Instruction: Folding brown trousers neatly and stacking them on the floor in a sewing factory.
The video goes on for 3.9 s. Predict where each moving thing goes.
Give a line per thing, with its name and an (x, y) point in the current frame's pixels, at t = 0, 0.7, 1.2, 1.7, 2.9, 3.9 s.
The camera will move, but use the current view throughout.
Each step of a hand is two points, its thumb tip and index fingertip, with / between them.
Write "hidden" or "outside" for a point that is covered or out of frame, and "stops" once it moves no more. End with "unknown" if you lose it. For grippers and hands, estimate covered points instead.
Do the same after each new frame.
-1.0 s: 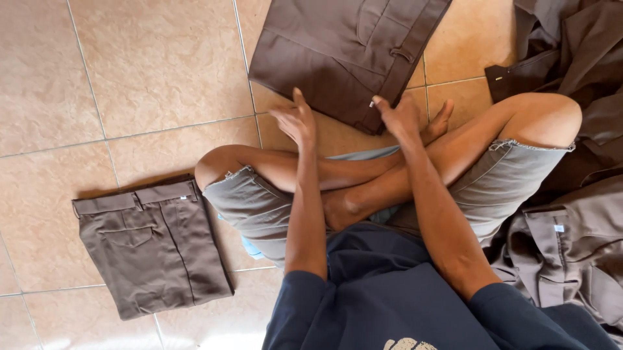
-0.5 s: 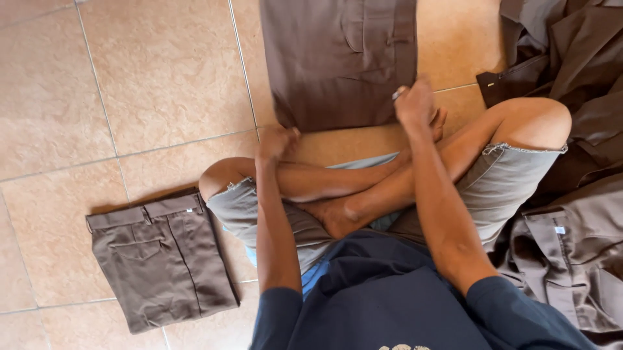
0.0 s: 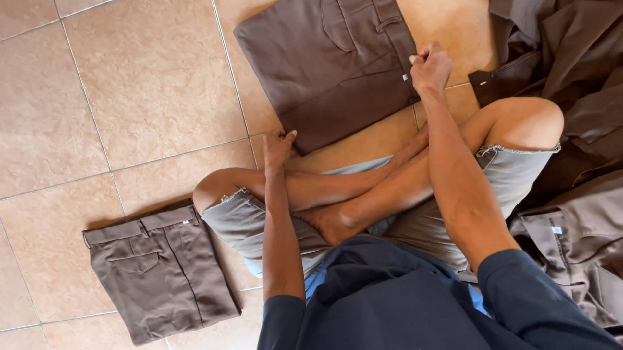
folded brown trousers: (329, 60) (323, 74) (327, 71) (320, 68) (330, 79) (336, 79)
left hand: (295, 134)/(291, 141) (254, 93)/(238, 89) (256, 65)/(235, 50) (284, 100)/(262, 79) (273, 106)/(259, 103) (281, 97)/(264, 98)
right hand: (418, 60)/(421, 59) (411, 65)/(411, 63) (415, 69)/(412, 66) (392, 87)/(402, 93) (398, 72)/(410, 68) (389, 69)/(403, 67)

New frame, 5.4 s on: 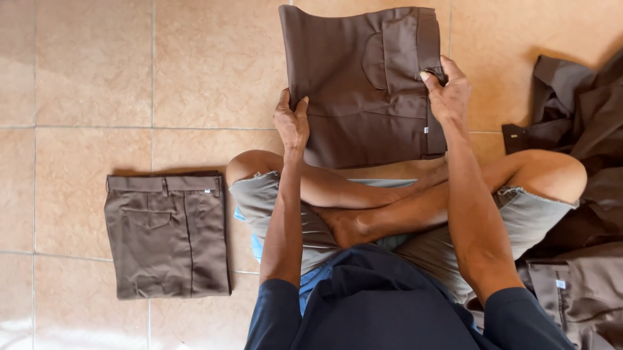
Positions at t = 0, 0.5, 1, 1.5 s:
folded brown trousers: (365, 87) (236, 115) (102, 300) (126, 308)
left hand: (302, 101)/(297, 92) (179, 175)/(169, 167) outside outside
right hand: (426, 76)/(440, 55) (310, 68)/(303, 38) (139, 209)/(114, 192) (161, 250)/(152, 228)

